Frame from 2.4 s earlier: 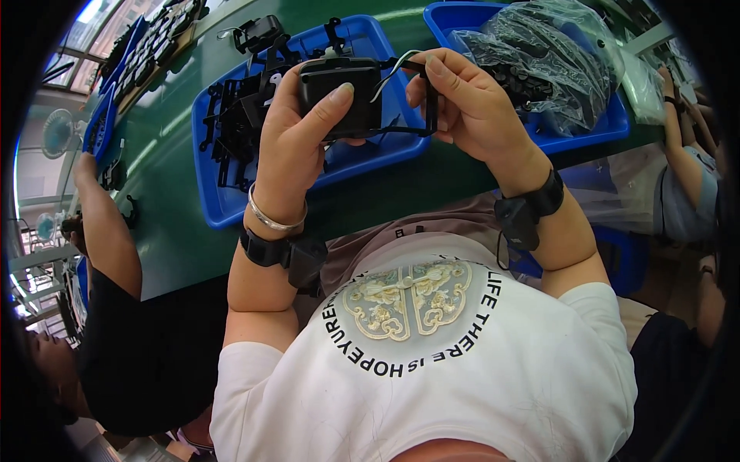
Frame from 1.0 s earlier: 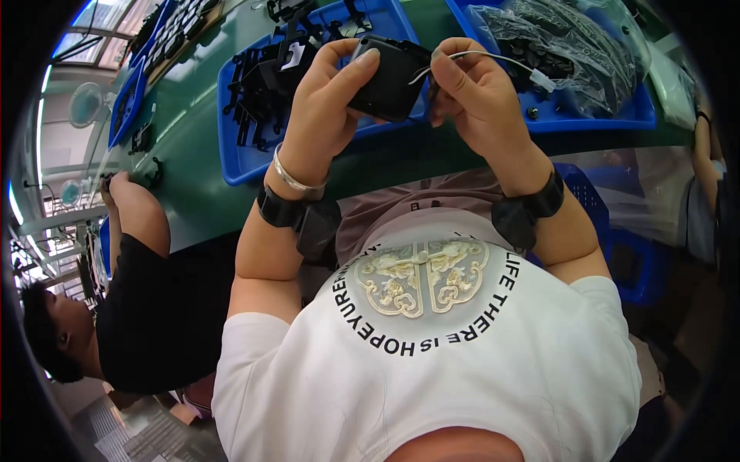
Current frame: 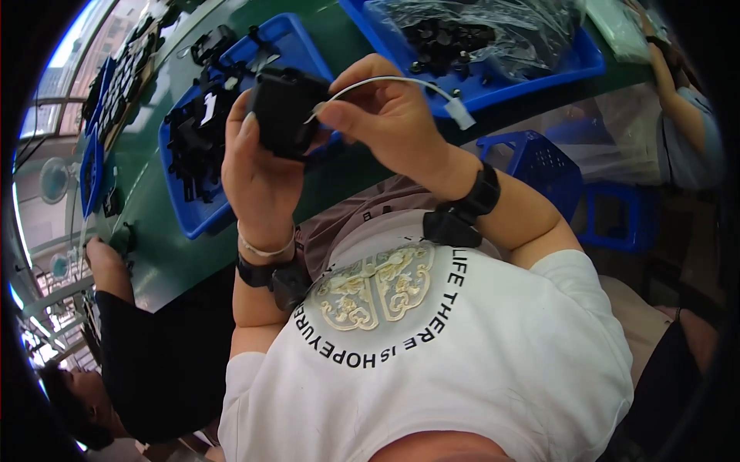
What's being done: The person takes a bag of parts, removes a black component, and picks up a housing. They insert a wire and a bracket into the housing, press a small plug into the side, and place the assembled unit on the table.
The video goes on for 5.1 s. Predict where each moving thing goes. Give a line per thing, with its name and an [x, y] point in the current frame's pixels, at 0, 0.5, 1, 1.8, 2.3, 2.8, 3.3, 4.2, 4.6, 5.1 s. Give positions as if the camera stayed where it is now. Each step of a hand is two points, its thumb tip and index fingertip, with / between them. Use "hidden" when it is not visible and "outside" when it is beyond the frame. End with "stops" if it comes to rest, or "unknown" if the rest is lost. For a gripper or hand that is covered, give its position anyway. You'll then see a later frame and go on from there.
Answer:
black housing with wire: [287, 111] [291, 105] [249, 136] [314, 146] [309, 153] [315, 152] [298, 138] [286, 144] stops
black slotted metal bracket: [314, 120] [324, 129] [266, 177] [334, 191] [333, 199] [339, 196] [320, 178] [310, 183] stops
small black knob screw: hidden hidden hidden [392, 107] [345, 132] [353, 134] [343, 131] [326, 127] [322, 121] [317, 121]
left hand: [243, 118]/[259, 88] [251, 113]/[274, 92] [222, 147]/[232, 119] [293, 145]/[303, 118] [294, 150]/[302, 122] [306, 148]/[308, 120] [300, 151]/[285, 115] [287, 149]/[271, 119] stops
right hand: [324, 115]/[334, 90] [336, 112]/[342, 84] [418, 102]/[413, 74] [404, 117]/[386, 96] [355, 143]/[341, 120] [354, 147]/[347, 124] [332, 132]/[360, 119] [326, 133]/[341, 120] [324, 119]/[340, 116] [318, 128]/[336, 122]

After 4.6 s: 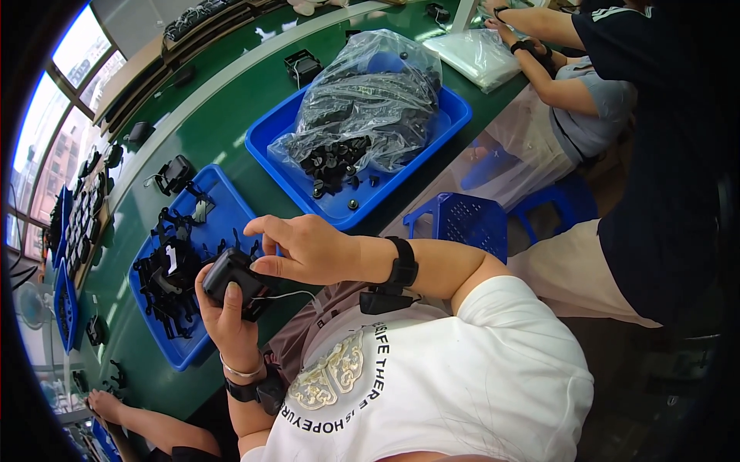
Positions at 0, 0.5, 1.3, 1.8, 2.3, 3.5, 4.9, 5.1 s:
small black knob screw: [254, 261] [252, 259] [255, 256] [257, 265] [266, 266] [261, 260] [266, 260] [269, 264]
left hand: [232, 283]/[219, 263] [233, 283]/[220, 263] [231, 278]/[215, 261] [231, 284]/[222, 264] [238, 286]/[230, 264] [242, 277]/[227, 257] [250, 283]/[222, 261] [250, 288]/[228, 264]
right hand: [255, 260]/[267, 253] [254, 266]/[266, 256] [262, 260]/[262, 248] [262, 271]/[253, 252] [276, 269]/[261, 260] [265, 262]/[261, 250] [267, 262]/[273, 264] [274, 269]/[269, 259]

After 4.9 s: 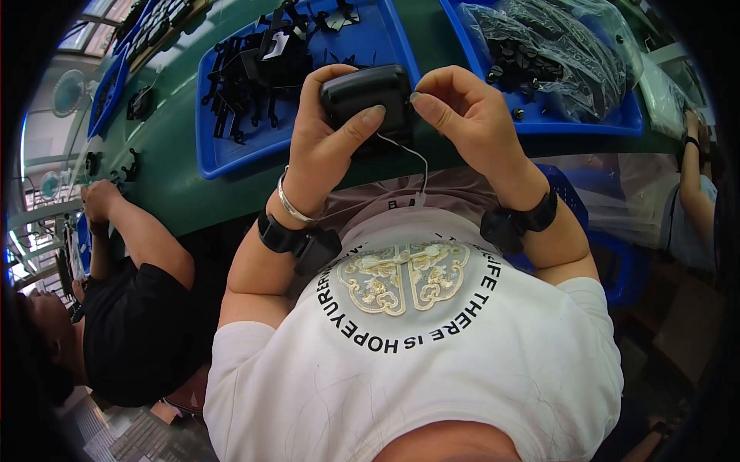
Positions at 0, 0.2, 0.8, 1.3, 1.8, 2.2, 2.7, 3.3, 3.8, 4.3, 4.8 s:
black housing with wire: [365, 100] [368, 108] [379, 115] [372, 105] [366, 110] [361, 110] [355, 111] [372, 120] [369, 125] [339, 107] [330, 104]
black slotted metal bracket: [379, 141] [382, 148] [389, 167] [386, 147] [380, 148] [376, 149] [373, 150] [395, 158] [407, 134] [386, 114] [371, 116]
small black knob screw: [413, 98] [415, 105] [426, 115] [422, 104] [415, 107] [407, 104] [402, 103] [380, 111] [364, 118] [355, 86] [342, 84]
left hand: [379, 111]/[354, 70] [377, 116]/[358, 78] [383, 116]/[370, 87] [387, 113]/[358, 74] [377, 117]/[353, 82] [374, 119]/[349, 83] [368, 118]/[340, 82] [394, 137]/[358, 96] [395, 151]/[364, 108] [372, 122]/[326, 107] [359, 118]/[316, 106]
right hand: [415, 101]/[416, 108] [417, 113]/[419, 100] [428, 122]/[434, 111] [436, 93]/[427, 102] [409, 110]/[418, 114] [413, 107]/[418, 106] [413, 102]/[407, 82] [409, 82]/[397, 91] [407, 86]/[388, 81] [369, 202]/[354, 122] [367, 142]/[366, 71]

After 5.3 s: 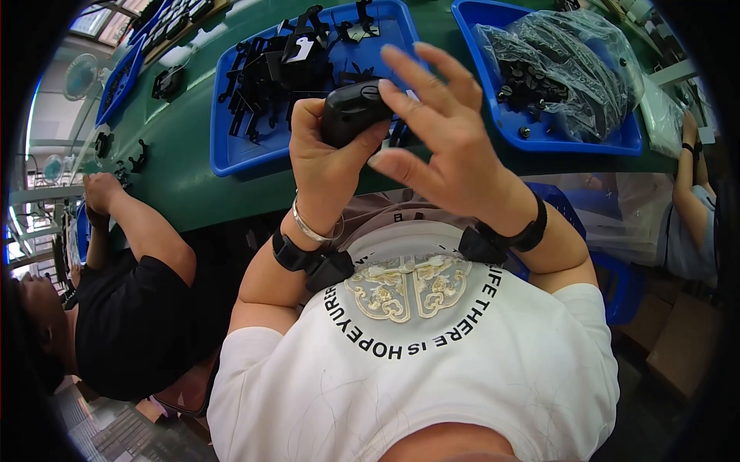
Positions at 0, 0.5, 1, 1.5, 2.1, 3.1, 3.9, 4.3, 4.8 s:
black housing with wire: [354, 112] [337, 110] [346, 115] [367, 128] [387, 135] [387, 143] [376, 133] stops
black slotted metal bracket: [364, 102] [339, 82] [315, 65] [355, 92] [362, 108] [378, 120] [365, 108] [360, 110] [360, 112]
small black knob screw: [370, 91] [345, 98] hidden hidden hidden hidden hidden hidden hidden
small black knob screw: hidden hidden [517, 125] [517, 106] [442, 126] [430, 144] [422, 125] [420, 128] [415, 127]
left hand: [379, 128]/[336, 110] [367, 126]/[334, 105] [305, 115]/[330, 97] [338, 121]/[361, 100] [379, 129]/[395, 114] [401, 151]/[396, 120] [394, 144]/[378, 110] [388, 142]/[373, 108] [386, 145]/[368, 110]
right hand: [381, 163]/[394, 87] [365, 179]/[384, 103] [526, 123]/[514, 111] [520, 116]/[517, 109] [444, 141]/[435, 119] [429, 147]/[438, 140] [444, 108]/[435, 112] [434, 123]/[429, 116] [415, 131]/[420, 129]

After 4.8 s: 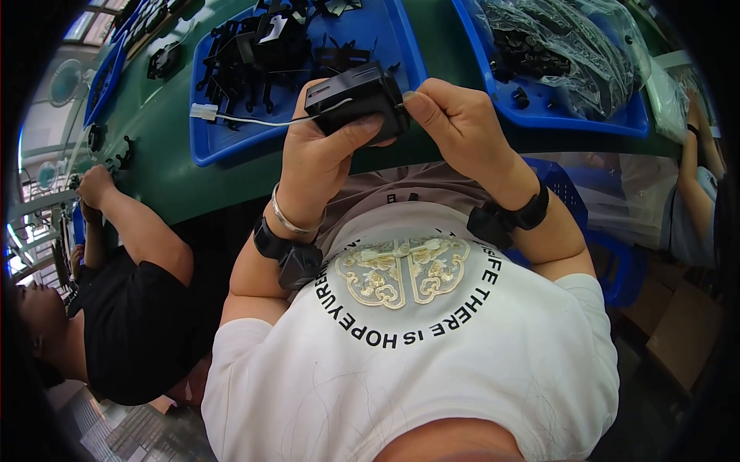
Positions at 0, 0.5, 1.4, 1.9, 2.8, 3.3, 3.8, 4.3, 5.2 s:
black housing with wire: [357, 109] [362, 103] [377, 113] [379, 109] [366, 97] [363, 92] [356, 46] [363, 77] [364, 64]
black slotted metal bracket: [345, 88] [349, 83] [364, 89] [370, 85] [350, 75] [348, 69] [335, 20] [344, 91] [323, 74]
small black knob screw: [406, 102] [412, 97] [420, 103] [430, 110] [415, 93] [415, 87] [405, 29] [438, 66] [422, 64]
left hand: [373, 121]/[354, 85] [375, 116]/[355, 79] [380, 110]/[385, 89] [396, 122]/[381, 88] [382, 110]/[360, 74] [381, 104]/[357, 70] [372, 54]/[358, 21] [393, 135]/[348, 53] [373, 99]/[325, 40]
right hand: [406, 106]/[411, 103] [411, 105]/[414, 95] [422, 112]/[421, 92] [422, 91]/[417, 120] [442, 86]/[434, 97] [417, 90]/[419, 82] [409, 37]/[407, 32] [432, 76]/[442, 33] [419, 77]/[420, 50]

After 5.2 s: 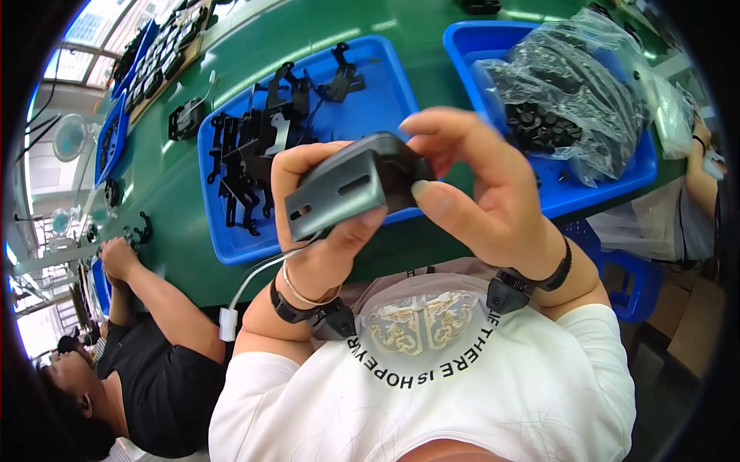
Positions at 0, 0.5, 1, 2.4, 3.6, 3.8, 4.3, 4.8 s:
black housing with wire: [370, 179] [374, 178] [395, 209] [382, 94] [355, 76] [373, 81] [368, 84] [371, 88]
black slotted metal bracket: [335, 194] [340, 174] [354, 195] [330, 78] [313, 79] [330, 82] [328, 82] [342, 88]
small black knob screw: [421, 172] [415, 166] [445, 195] [436, 67] [405, 57] [401, 55] [397, 55] [404, 64]
left hand: [382, 219]/[329, 151] [382, 195]/[346, 141] [410, 224]/[373, 162] [383, 102]/[371, 68] [375, 97]/[341, 75] [380, 97]/[344, 75] [386, 101]/[348, 76] [395, 108]/[356, 80]
right hand: [420, 189]/[418, 153] [418, 175]/[412, 155] [465, 199]/[435, 180] [443, 84]/[422, 49] [396, 156]/[403, 62] [417, 135]/[428, 56] [425, 146]/[446, 57] [443, 159]/[452, 83]

